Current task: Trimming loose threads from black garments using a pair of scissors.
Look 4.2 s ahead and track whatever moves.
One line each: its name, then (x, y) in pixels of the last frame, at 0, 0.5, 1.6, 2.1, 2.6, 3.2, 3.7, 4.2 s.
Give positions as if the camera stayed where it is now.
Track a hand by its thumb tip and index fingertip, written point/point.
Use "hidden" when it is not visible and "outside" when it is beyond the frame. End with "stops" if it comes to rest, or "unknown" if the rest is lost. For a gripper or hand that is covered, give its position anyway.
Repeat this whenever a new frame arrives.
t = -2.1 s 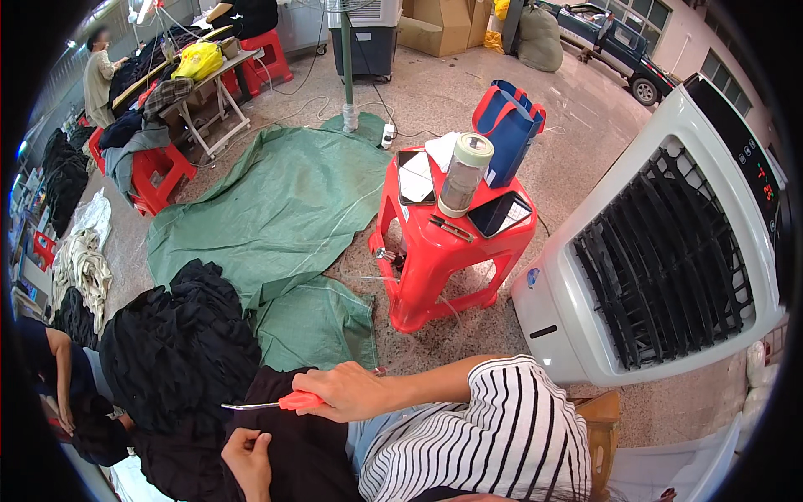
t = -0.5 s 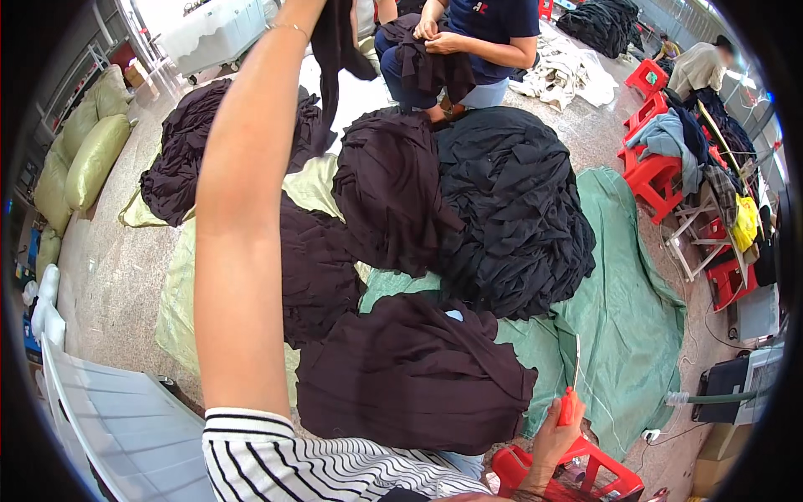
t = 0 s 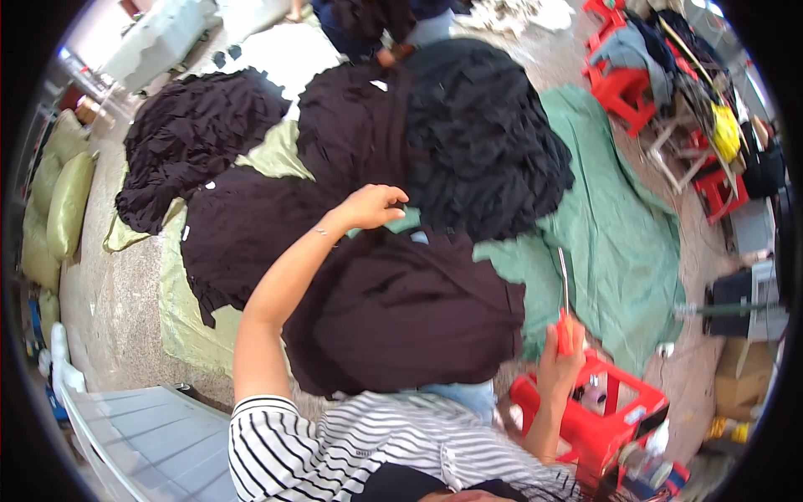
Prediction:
orange-handled thread trimming tool: (565, 326) (550, 320) (487, 231) (696, 239) (727, 217) (547, 322) (529, 346) (506, 345)
dark maroon-black garment: (404, 314) (414, 315) (412, 303) (476, 301) (410, 221) (389, 305) (403, 321) (400, 327)
left hand: (397, 210)/(399, 196) (389, 278)/(390, 251) (389, 365)/(378, 308) (427, 339)/(428, 291) (142, 268)/(109, 258) (355, 421)/(349, 408) (429, 289)/(439, 278) (426, 286)/(428, 280)
right hand: (551, 327)/(561, 321) (535, 326)/(549, 312) (476, 252)/(489, 239) (659, 236)/(686, 207) (683, 208)/(714, 173) (530, 336)/(546, 310) (516, 358)/(535, 344) (503, 358)/(530, 353)

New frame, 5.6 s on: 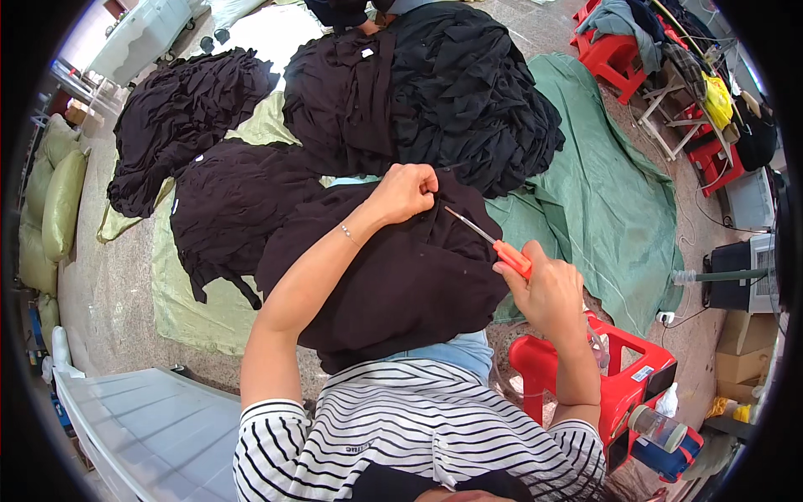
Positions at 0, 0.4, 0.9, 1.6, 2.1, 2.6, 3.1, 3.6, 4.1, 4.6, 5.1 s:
orange-handled thread trimming tool: (504, 252) (513, 315) (495, 318) (534, 335) (547, 320) (583, 293) (603, 278) (597, 261) (584, 251) (563, 261) (548, 288)
dark maroon-black garment: (389, 274) (390, 289) (390, 287) (406, 293) (408, 283) (394, 279) (346, 266) (240, 191) outside (337, 88) hidden
left hand: (428, 195)/(429, 188) (410, 256)/(427, 238) (412, 244)/(409, 248) (456, 261)/(452, 264) (460, 247)/(453, 248) (480, 156)/(475, 151) (507, 279)/(508, 270) (165, 47)/(177, 44) outside (389, 194)/(376, 199) (342, 211)/(326, 193)
right hand: (500, 267)/(529, 266) (504, 331)/(531, 321) (489, 333)/(519, 326) (525, 348)/(552, 348) (534, 329)/(553, 324) (571, 296)/(578, 288) (589, 283)/(603, 264) (586, 260)/(591, 256) (575, 247)/(582, 252) (553, 262)/(560, 257) (536, 291)/(548, 291)

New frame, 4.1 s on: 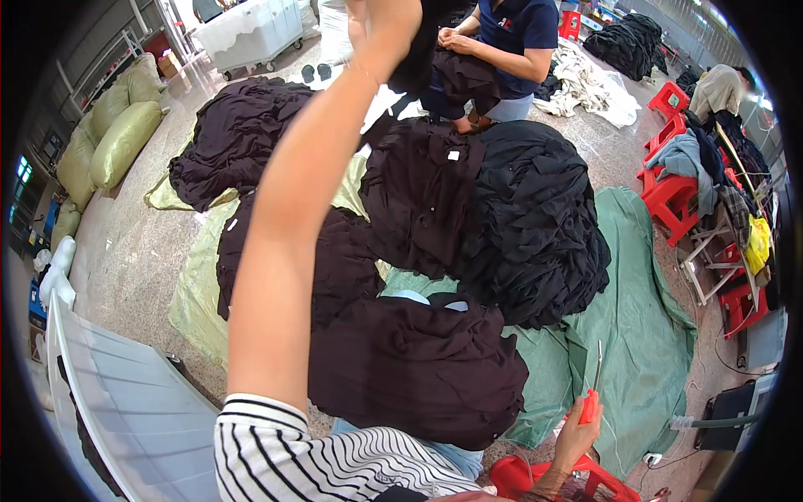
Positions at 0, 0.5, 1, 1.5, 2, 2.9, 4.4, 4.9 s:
orange-handled thread trimming tool: (590, 402) (568, 407) (548, 427) (542, 412) (517, 347) (690, 365) (495, 435) (492, 431)
dark maroon-black garment: (424, 44) (420, 201) hidden hidden hidden hidden hidden hidden
dark maroon-black garment: (417, 370) (417, 370) (429, 380) (426, 380) (421, 382) (448, 363) (413, 398) (411, 395)
left hand: outside (437, 317)/(424, 314) (394, 325)/(384, 304) (393, 452)/(387, 445) (397, 410)/(386, 384) (349, 301)/(358, 287) (446, 363)/(449, 356) (449, 365)/(448, 356)
right hand: (583, 398)/(587, 402) (559, 407)/(567, 402) (536, 428)/(547, 429) (529, 414)/(541, 411) (506, 355)/(530, 339) (671, 359)/(699, 336) (487, 443)/(504, 439) (483, 440)/(502, 440)

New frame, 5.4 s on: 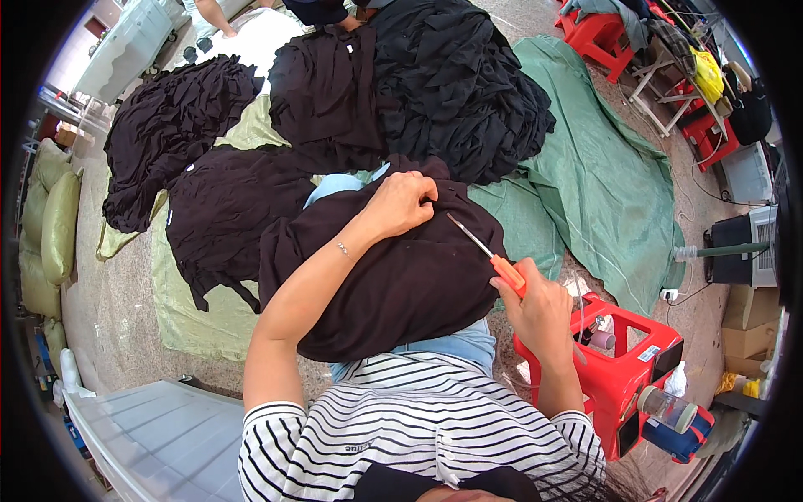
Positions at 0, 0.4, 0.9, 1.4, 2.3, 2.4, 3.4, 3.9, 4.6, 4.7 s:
orange-handled thread trimming tool: (502, 267) (498, 267) (488, 309) (482, 307) (522, 316) (522, 315) (566, 270) (555, 239) (533, 221) (542, 233)
dark maroon-black garment: (391, 276) (390, 280) (390, 287) (389, 287) (405, 288) (405, 287) (332, 163) (294, 5) (277, 120) (277, 120)
dark maroon-black garment: hidden hidden hidden hidden hidden hidden (437, 265) (437, 265) (396, 264) (402, 265)
left hand: (426, 205)/(431, 195) (425, 205)/(428, 197) (407, 241)/(406, 237) (410, 237)/(398, 247) (446, 243)/(442, 250) (447, 243)/(442, 250) (355, 47)/(350, 39) outside (385, 236)/(364, 218) (387, 235)/(371, 221)
right hand: (497, 281)/(519, 277) (490, 282)/(516, 280) (482, 321)/(501, 312) (476, 319)/(500, 313) (514, 329)/(531, 324) (514, 328)/(531, 324) (555, 274)/(564, 273) (539, 241)/(549, 239) (522, 242)/(529, 228) (528, 249)/(535, 234)

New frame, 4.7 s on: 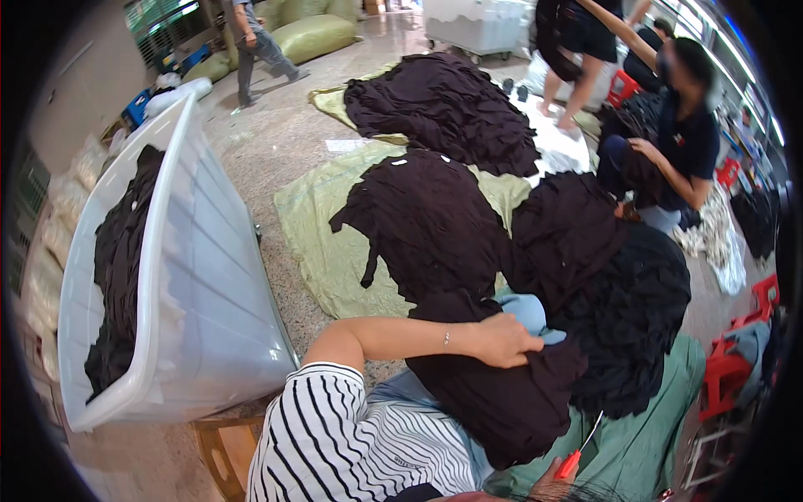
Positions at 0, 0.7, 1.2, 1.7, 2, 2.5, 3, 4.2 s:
orange-handled thread trimming tool: (572, 461) (563, 468) (590, 402) (576, 373) (607, 370) (574, 396) (651, 411) (546, 446)
dark maroon-black garment: (502, 387) (526, 386) (511, 381) (528, 358) (557, 331) (534, 338) (523, 368) (496, 375)
left hand: (526, 363)/(527, 346) (518, 311)/(519, 302) (522, 330)/(537, 298) (590, 311)/(592, 305) (632, 281)/(633, 270) (631, 334)/(626, 281) (477, 241)/(465, 236) (547, 363)/(556, 356)
right hand: (555, 460)/(568, 457) (556, 465)/(573, 464) (572, 412)/(600, 403) (563, 385)/(576, 370) (587, 378)/(608, 360) (559, 402)/(588, 383) (636, 423)/(663, 407) (531, 447)/(570, 433)

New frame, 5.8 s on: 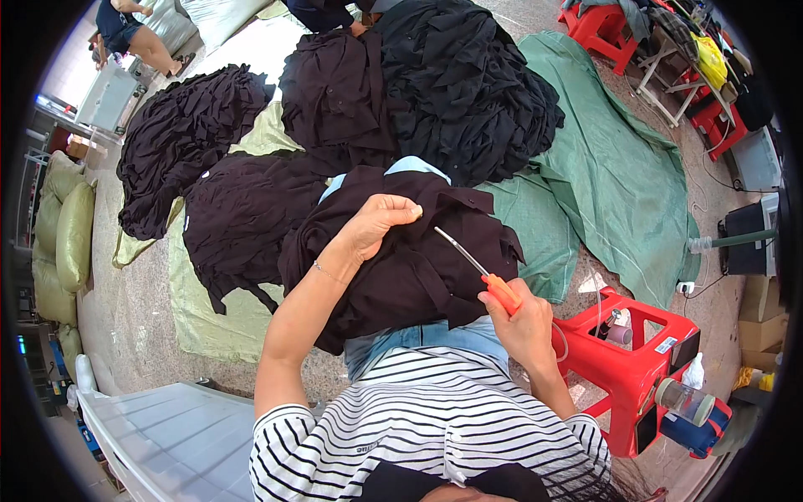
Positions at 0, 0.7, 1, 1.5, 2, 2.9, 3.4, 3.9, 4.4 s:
orange-handled thread trimming tool: (496, 287) (524, 302) (523, 301) (521, 300) (511, 296) (456, 360) (488, 322) (501, 313) (502, 321)
left hand: (419, 211)/(422, 216) (446, 234)/(460, 220) (450, 231)/(453, 221) (439, 218)/(441, 213) (436, 214)/(443, 211) (413, 235)/(417, 227) (415, 228)/(400, 233) (417, 255)/(410, 243) (418, 231)/(418, 237)
right hand: (480, 296)/(504, 295) (509, 311)/(520, 300) (512, 313)/(529, 306) (513, 311)/(532, 306) (500, 306)/(521, 304) (458, 362)/(468, 343) (476, 331)/(494, 319) (487, 326)/(503, 312) (490, 330)/(505, 320)

